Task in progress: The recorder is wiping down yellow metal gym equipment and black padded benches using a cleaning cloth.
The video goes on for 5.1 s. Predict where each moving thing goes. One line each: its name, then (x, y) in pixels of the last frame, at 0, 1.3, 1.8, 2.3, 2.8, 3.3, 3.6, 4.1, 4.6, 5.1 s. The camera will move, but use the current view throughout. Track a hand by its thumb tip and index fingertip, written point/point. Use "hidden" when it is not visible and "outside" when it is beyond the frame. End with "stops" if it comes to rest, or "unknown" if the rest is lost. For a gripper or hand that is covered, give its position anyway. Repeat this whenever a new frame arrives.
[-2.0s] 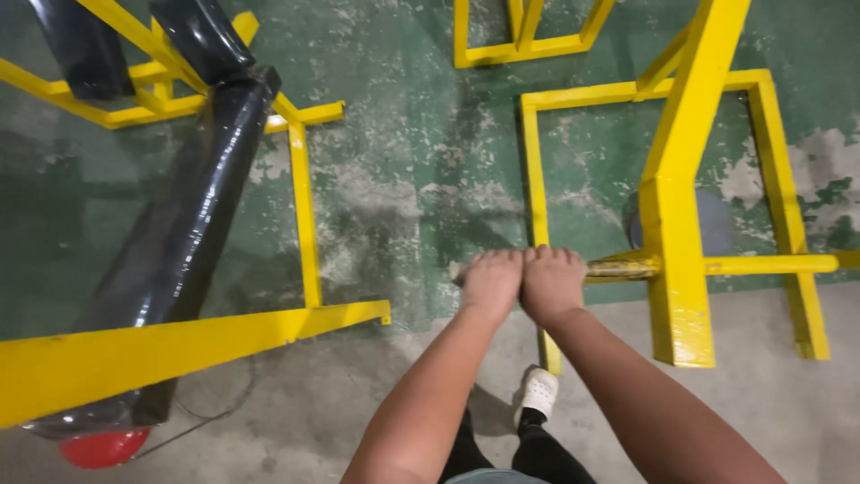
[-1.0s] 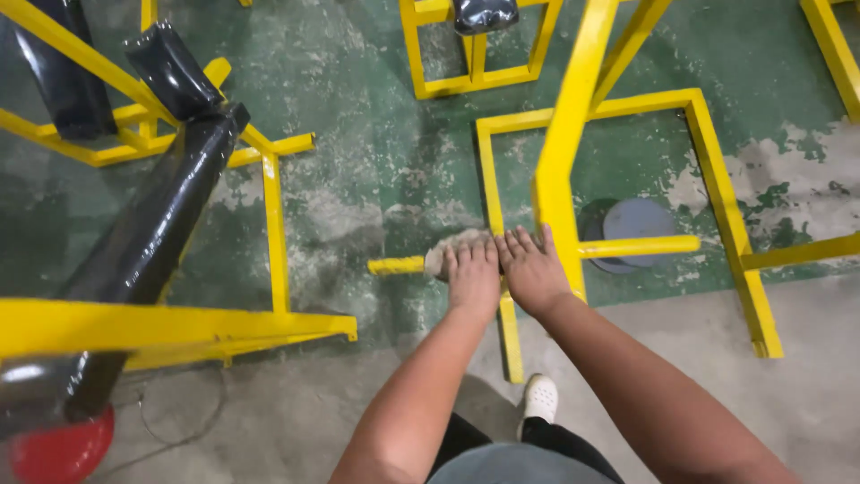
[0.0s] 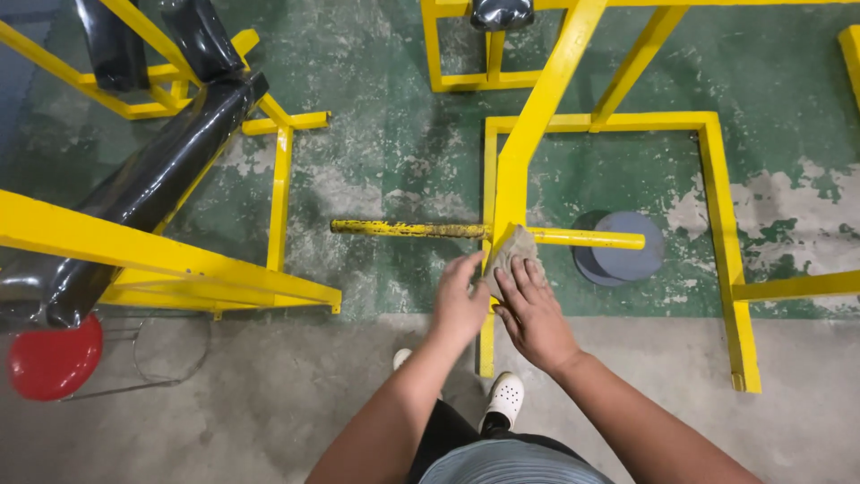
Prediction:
grey cleaning cloth: (515, 255) hidden (507, 135) (513, 152) (514, 122) (557, 214) (535, 247) (539, 243) (625, 238) (550, 237)
left hand: (482, 287)/(482, 254) (525, 214)/(510, 198) (520, 184)/(495, 162) (534, 186)/(494, 158) (542, 185)/(493, 155) (546, 192)/(498, 156) (551, 196)/(517, 166) (547, 200)/(516, 177) stops
right hand: (497, 310)/(496, 270) (508, 288)/(495, 255) (505, 159)/(497, 140) (507, 188)/(500, 165) (515, 152)/(499, 134) (564, 242)/(555, 226) (528, 252)/(536, 225) (544, 255)/(543, 231) (626, 253)/(620, 219) (558, 263)/(543, 225)

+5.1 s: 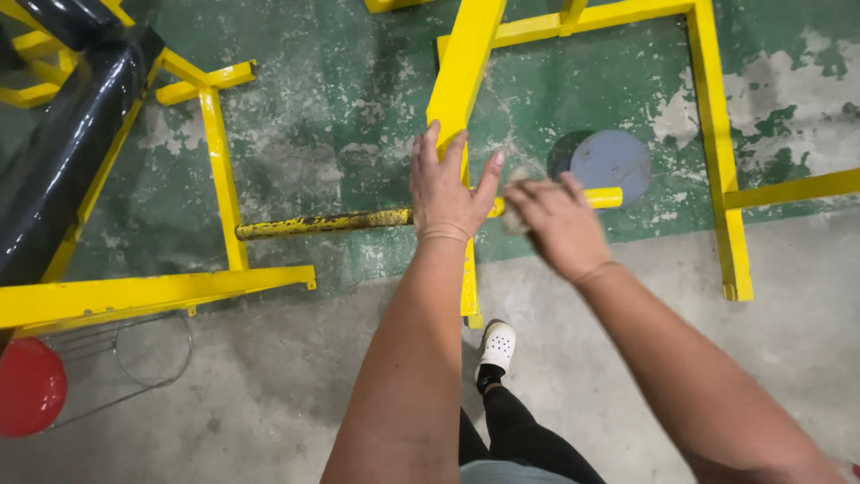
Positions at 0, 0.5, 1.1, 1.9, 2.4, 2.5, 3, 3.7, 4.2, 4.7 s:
grey cleaning cloth: (519, 202) (653, 200) (464, 110) (417, 105) (415, 105) (422, 89) outside (450, 62) (467, 114) (438, 193)
left hand: (503, 159)/(464, 133) (498, 161)/(463, 135) (479, 154)/(425, 116) (454, 177)/(398, 144) (489, 140)/(431, 112) (505, 112)/(442, 89) outside (427, 75)/(413, 81) (441, 119)/(443, 92) (419, 191)/(429, 190)
right hand: (530, 232)/(507, 189) (661, 226)/(650, 181) (477, 143)/(468, 87) (422, 144)/(398, 126) (437, 143)/(413, 126) (448, 122)/(427, 108) outside (458, 92)/(437, 82) (462, 120)/(472, 98) (442, 215)/(442, 192)

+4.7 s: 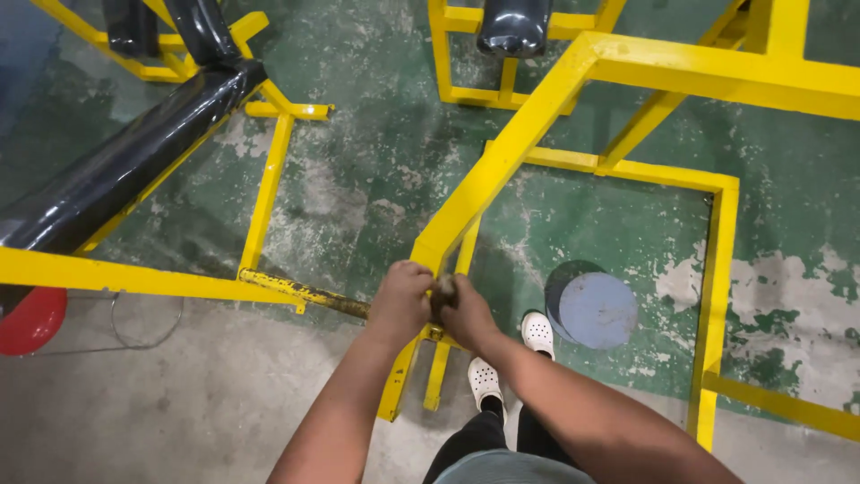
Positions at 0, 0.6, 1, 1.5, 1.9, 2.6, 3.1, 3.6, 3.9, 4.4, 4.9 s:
grey cleaning cloth: (443, 289) (481, 239) (531, 203) (587, 123) (551, 160) (554, 77) (650, 101) (604, 82) (736, 105) (721, 133) (576, 114)
left hand: (424, 288)/(433, 289) (481, 246)/(480, 224) (531, 207)/(529, 189) (602, 143)/(592, 129) (536, 130)/(532, 122) (565, 85)/(547, 69) (589, 108)/(570, 90) (588, 107)/(567, 90) (594, 113)/(565, 91) (580, 113)/(563, 93) (575, 109)/(564, 87)
right hand: (441, 309)/(447, 289) (470, 239)/(482, 231) (522, 199)/(525, 200) (594, 122)/(579, 123) (537, 174)/(542, 159) (548, 114)/(541, 81) (659, 133)/(647, 96) (597, 114)/(589, 84) (739, 130)/(725, 100) (681, 148)/(707, 134) (569, 148)/(566, 116)

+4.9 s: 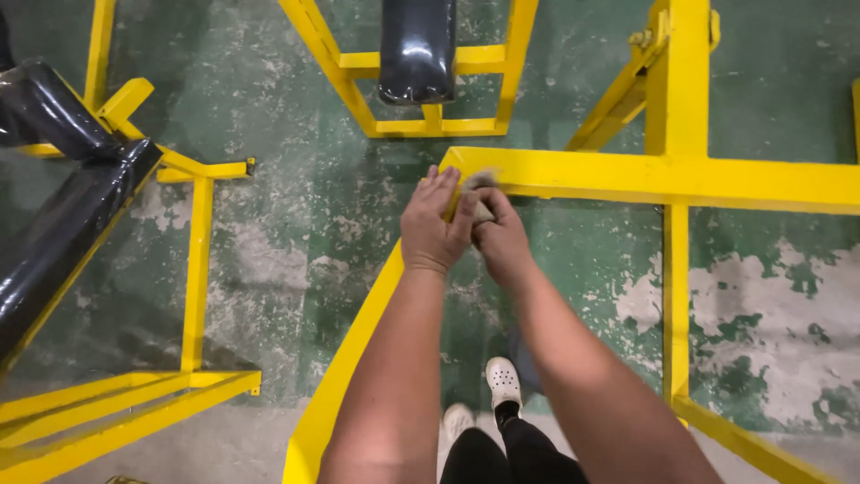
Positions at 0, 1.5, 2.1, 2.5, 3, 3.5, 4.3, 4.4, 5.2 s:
grey cleaning cloth: (480, 192) (657, 122) outside outside outside outside outside (835, 153) outside
left hand: (472, 197)/(458, 169) (662, 160)/(681, 118) outside outside outside outside (841, 203)/outside (795, 196)/(827, 166) (846, 229)/outside
right hand: (480, 230)/(469, 197) (662, 174)/(655, 141) outside outside outside outside (859, 200)/(855, 168) (806, 197)/(801, 166) outside

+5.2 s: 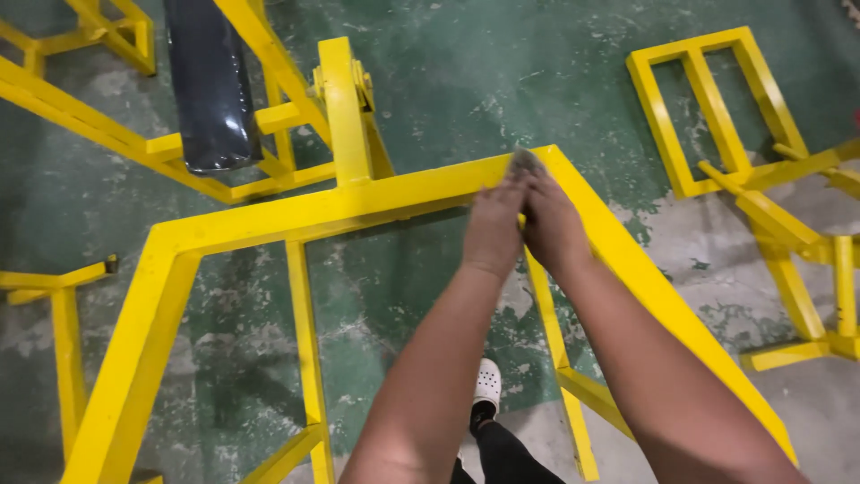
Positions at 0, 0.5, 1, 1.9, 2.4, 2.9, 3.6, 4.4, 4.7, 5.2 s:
grey cleaning cloth: (523, 165) (570, 219) (524, 208) (490, 208) (538, 208) (627, 321) (724, 444) (565, 294) (499, 203) (477, 183)
left hand: (514, 211)/(526, 177) (544, 233)/(558, 209) (490, 223)/(503, 199) (488, 257)/(481, 224) (559, 251)/(553, 224) (640, 367)/(645, 349) outside/(759, 481) (569, 346)/(587, 321) (501, 259)/(514, 227) (497, 229)/(496, 191)
right hand: (521, 214)/(516, 197) (552, 240)/(565, 217) (503, 230)/(513, 205) (496, 227)/(477, 219) (566, 240)/(548, 217) (669, 370)/(640, 342) outside/(749, 448) (579, 340)/(584, 305) (515, 250)/(521, 218) (511, 221)/(504, 189)

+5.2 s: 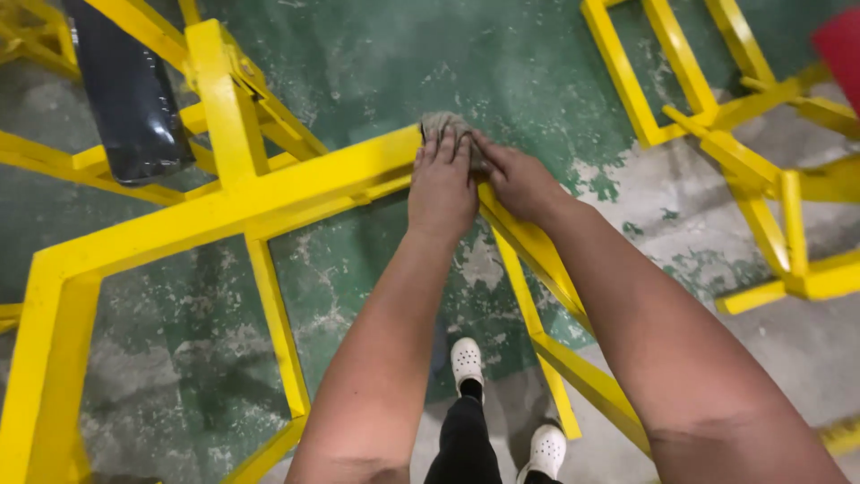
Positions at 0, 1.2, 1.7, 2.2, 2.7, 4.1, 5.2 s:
grey cleaning cloth: (446, 136) (644, 459) (645, 452) (567, 350) (598, 479) (544, 446) (798, 406)
left hand: (470, 182)/(466, 143) outside/(648, 480) outside/(652, 477) (572, 398)/(573, 388) outside (507, 457)/(511, 433) (733, 454)/(721, 419)
right hand: (484, 173)/(475, 141) outside/(655, 483) outside/(650, 475) (583, 395)/(581, 379) outside (537, 454)/(530, 439) (783, 433)/(796, 420)

